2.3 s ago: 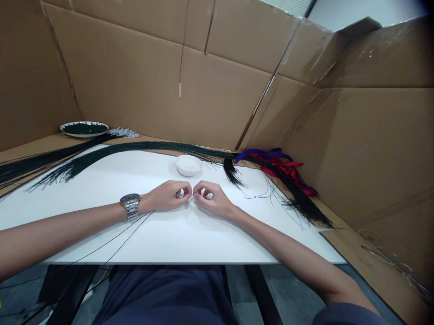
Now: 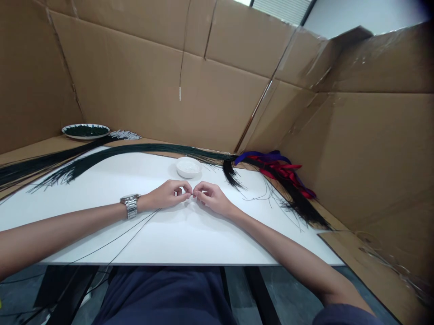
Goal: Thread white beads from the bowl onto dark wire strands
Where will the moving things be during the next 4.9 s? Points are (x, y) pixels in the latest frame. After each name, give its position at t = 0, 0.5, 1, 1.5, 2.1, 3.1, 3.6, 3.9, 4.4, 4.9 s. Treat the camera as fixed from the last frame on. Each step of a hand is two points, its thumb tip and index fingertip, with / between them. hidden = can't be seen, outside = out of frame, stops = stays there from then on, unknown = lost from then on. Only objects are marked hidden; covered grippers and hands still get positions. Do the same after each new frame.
dark wire strand with white beads: (193, 195) (189, 183) (188, 182) (189, 183) (191, 186) (188, 183) (192, 185) stops
left hand: (191, 195)/(191, 197) (188, 183)/(186, 185) (189, 182)/(185, 187) (189, 183)/(186, 188) (190, 188)/(188, 190) (190, 182)/(188, 185) (192, 191)/(195, 190) (192, 188)/(191, 189) (192, 189)/(191, 190) (193, 190)/(191, 193)
right hand: (194, 191)/(194, 195) (195, 188)/(190, 186) (195, 189)/(187, 182) (196, 186)/(189, 185) (196, 187)/(193, 189) (192, 191)/(186, 181) (194, 187)/(189, 187) (195, 186)/(191, 187) (195, 186)/(191, 189) (195, 188)/(191, 191)

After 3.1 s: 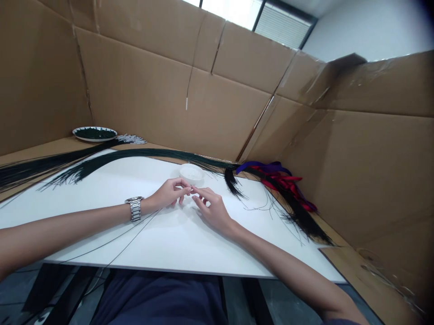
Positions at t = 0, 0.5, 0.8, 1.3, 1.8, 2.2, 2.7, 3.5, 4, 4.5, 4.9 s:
left hand: (193, 188)/(191, 191) (195, 197)/(197, 196) (195, 194)/(193, 195) (195, 195)/(193, 196) (195, 197)/(193, 199) (195, 194)/(192, 196) (196, 197)/(194, 199) (194, 197)/(193, 199) (196, 198)/(196, 203) (188, 198)/(186, 208) (187, 187)/(183, 197)
right hand: (195, 197)/(189, 187) (196, 193)/(192, 193) (198, 193)/(194, 193) (198, 193)/(194, 195) (197, 194)/(194, 197) (202, 189)/(196, 186) (200, 196)/(197, 196) (198, 196)/(196, 198) (209, 185)/(208, 188) (211, 191)/(211, 193) (213, 192)/(211, 192)

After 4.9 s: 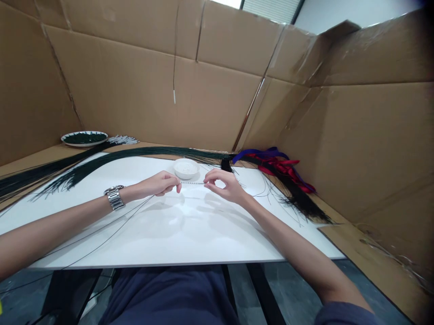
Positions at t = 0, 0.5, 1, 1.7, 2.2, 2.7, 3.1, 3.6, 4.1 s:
left hand: (180, 183)/(178, 193) (183, 180)/(179, 190) (185, 183)/(181, 195) (187, 184)/(186, 196) (181, 183)/(181, 193) (186, 188)/(187, 196) (185, 190)/(186, 196) stops
right hand: (206, 185)/(205, 185) (207, 183)/(204, 181) (207, 184)/(203, 185) (208, 182)/(205, 183) (201, 188)/(198, 188) (200, 189)/(195, 183) (205, 189)/(199, 185) (203, 194)/(198, 192) (203, 195)/(196, 181)

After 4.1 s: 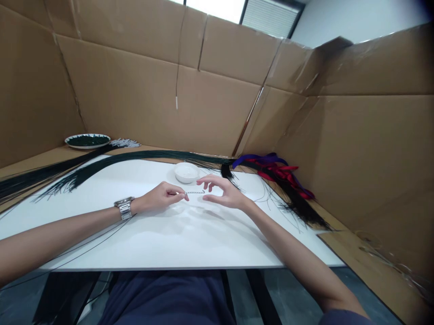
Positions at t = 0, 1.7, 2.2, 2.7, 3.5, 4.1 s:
dark wire strand with white beads: (193, 192) (129, 142) hidden hidden hidden hidden
right hand: (203, 199)/(197, 185) (132, 146)/(134, 142) (126, 144)/(127, 142) (121, 166)/(118, 164) (126, 166)/(129, 163) (157, 193)/(154, 184)

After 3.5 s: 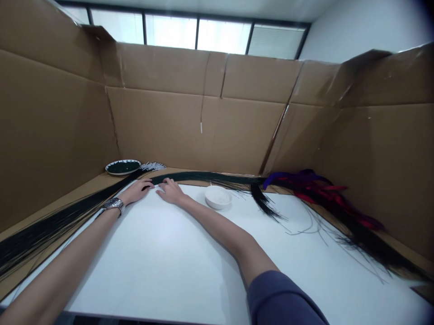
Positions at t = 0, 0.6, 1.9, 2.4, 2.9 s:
long dark wire strand: hidden (167, 210) (160, 211) (181, 247) (187, 255)
left hand: (151, 187)/(155, 188) (150, 191)/(152, 189) (135, 167)/(141, 160) (186, 210)/(188, 201) (186, 209)/(187, 200)
right hand: (157, 191)/(159, 187) (192, 223)/(187, 211) (167, 262)/(156, 239) (212, 320)/(189, 277) outside/(202, 293)

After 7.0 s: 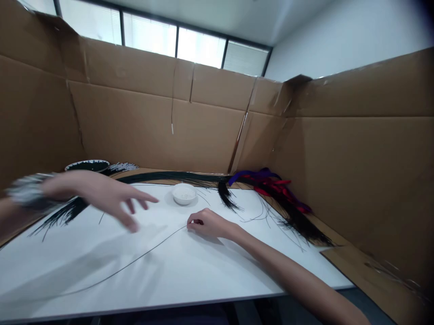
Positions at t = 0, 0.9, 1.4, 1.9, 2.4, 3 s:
long dark wire strand: (129, 265) (129, 262) (191, 209) hidden hidden hidden
left hand: (152, 229)/(165, 208) (175, 226)/(173, 220) (191, 209)/(191, 215) (198, 209)/(199, 213) (217, 207)/(217, 211) (219, 204)/(219, 208)
right hand: (191, 226)/(189, 230) (192, 224)/(192, 229) (198, 208)/(196, 203) (229, 198)/(226, 201) (233, 200)/(231, 203) (233, 200)/(231, 203)

